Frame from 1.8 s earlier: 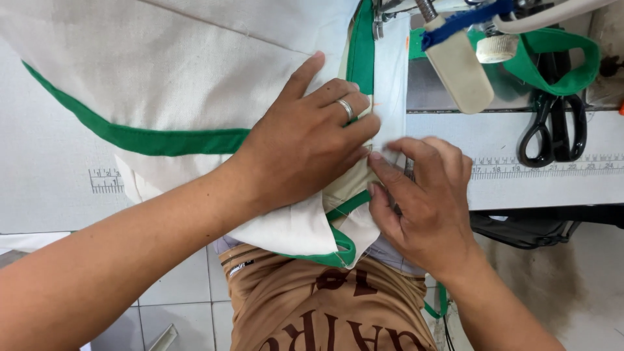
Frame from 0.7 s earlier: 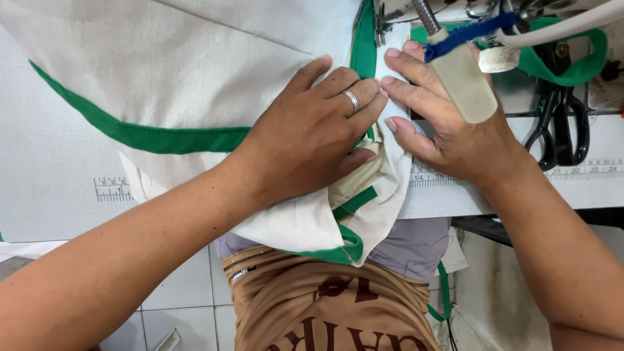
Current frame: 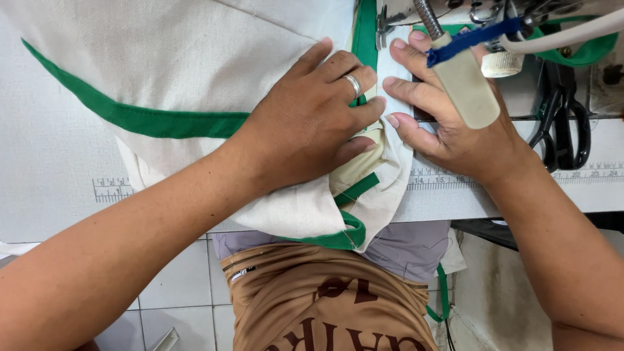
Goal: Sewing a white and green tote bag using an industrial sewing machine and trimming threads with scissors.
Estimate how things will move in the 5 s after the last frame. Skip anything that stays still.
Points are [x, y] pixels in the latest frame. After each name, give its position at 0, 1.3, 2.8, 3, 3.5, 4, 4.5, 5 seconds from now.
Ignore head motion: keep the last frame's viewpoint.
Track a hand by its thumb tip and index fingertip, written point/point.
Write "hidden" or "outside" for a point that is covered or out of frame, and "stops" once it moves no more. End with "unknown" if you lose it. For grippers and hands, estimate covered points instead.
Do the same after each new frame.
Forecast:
white tote bag with green straps: [244, 90] [235, 66] [214, 122] [206, 127] [209, 120] [208, 110] stops
left hand: [368, 145]/[374, 105] [367, 119]/[369, 81] [330, 199]/[312, 66] [347, 164]/[296, 40] [316, 160]/[278, 18] [355, 74]/[342, 82] [353, 94]/[330, 82] [355, 100]/[329, 88]
right hand: [391, 113]/[390, 83] [397, 96]/[393, 60] [380, 231]/[363, 227] [397, 236]/[363, 231] [374, 253]/[362, 235] [376, 256]/[366, 235] [388, 161]/[401, 153] [394, 132]/[395, 124]

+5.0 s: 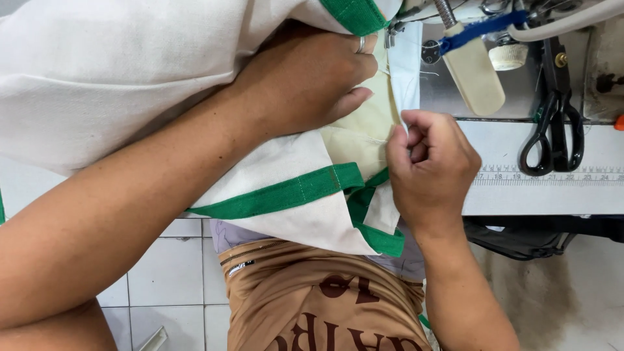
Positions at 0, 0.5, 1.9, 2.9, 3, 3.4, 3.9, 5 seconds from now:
white tote bag with green straps: [229, 105] [231, 105] [232, 105] [229, 104] [231, 105] [229, 102] [230, 96] [234, 79]
left hand: [367, 99]/[342, 87] [364, 134]/[389, 84] [370, 148]/[381, 73] [361, 150]/[386, 92] [362, 150]/[391, 89] [357, 152]/[382, 89] [359, 143]/[381, 80] [364, 114]/[378, 59]
right hand: [402, 131]/[403, 123] [388, 143]/[384, 119] [395, 132]/[406, 148] [402, 138]/[400, 130] [414, 114]/[413, 101] [393, 121]/[405, 73] [397, 109]/[402, 67] [403, 92]/[405, 41]

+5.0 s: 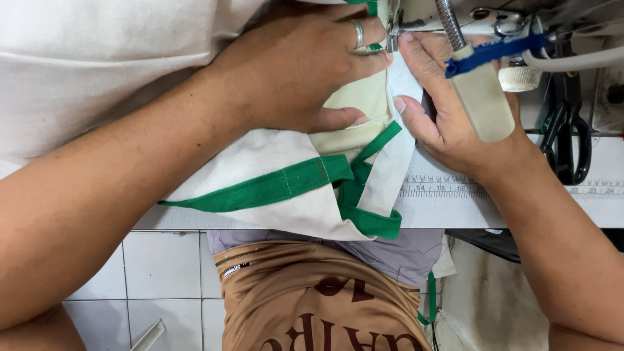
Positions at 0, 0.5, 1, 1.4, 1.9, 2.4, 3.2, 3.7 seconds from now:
white tote bag with green straps: [222, 83] [225, 115] [215, 135] [217, 139] [213, 145] [221, 132] [225, 112] [228, 100]
left hand: [361, 121]/[377, 63] [354, 193]/[329, 172] [362, 194]/[372, 155] [368, 204]/[378, 150] [366, 224]/[381, 143] [373, 212]/[386, 131] [378, 178]/[385, 86] [385, 157]/[390, 68]
right hand: [403, 99]/[407, 45] [356, 237]/[354, 211] [385, 244]/[373, 238] [399, 273]/[378, 242] [429, 162]/[436, 166] [412, 151]/[414, 127] [395, 131]/[402, 80] [405, 106]/[405, 55]

